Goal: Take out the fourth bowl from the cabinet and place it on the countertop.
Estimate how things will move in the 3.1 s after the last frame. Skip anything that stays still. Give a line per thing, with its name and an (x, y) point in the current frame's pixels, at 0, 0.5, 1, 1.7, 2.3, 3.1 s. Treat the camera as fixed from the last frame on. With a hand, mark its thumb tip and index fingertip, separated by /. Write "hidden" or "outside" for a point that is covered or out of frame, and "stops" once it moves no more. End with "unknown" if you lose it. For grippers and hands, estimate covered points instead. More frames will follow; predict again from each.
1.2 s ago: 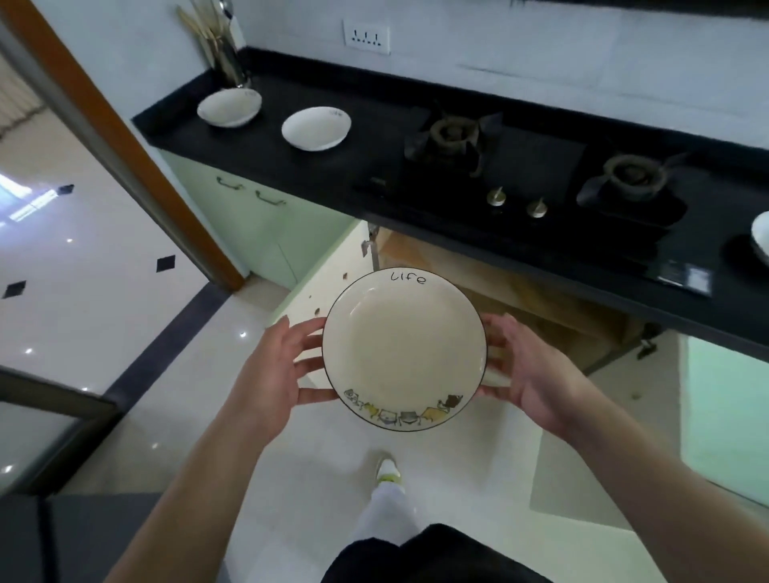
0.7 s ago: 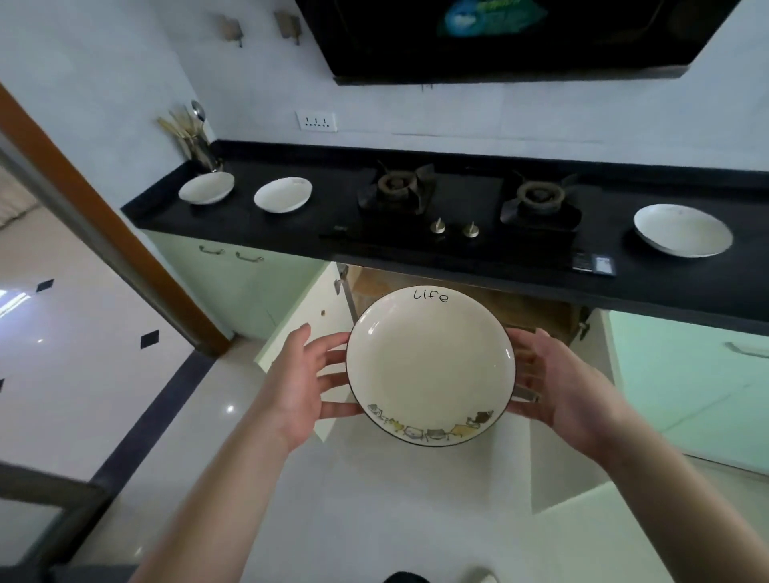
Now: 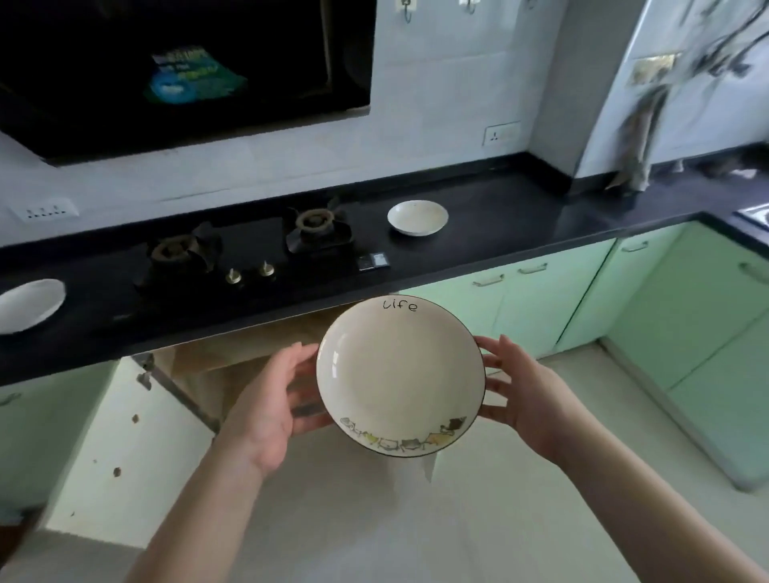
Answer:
cream shallow bowl with cat pattern: (400, 375) (645, 327) (614, 262) (604, 192) (540, 178) (512, 196)
left hand: (298, 346)/(328, 348) (536, 280)/(558, 291) (532, 227)/(552, 236) (532, 172)/(551, 183) (486, 167)/(496, 177) (485, 187)/(485, 190)
right hand: (498, 337)/(466, 341) (761, 307)/(721, 306) (700, 245)/(669, 249) (668, 174)/(646, 177) (578, 159)/(564, 168) (538, 185)/(530, 196)

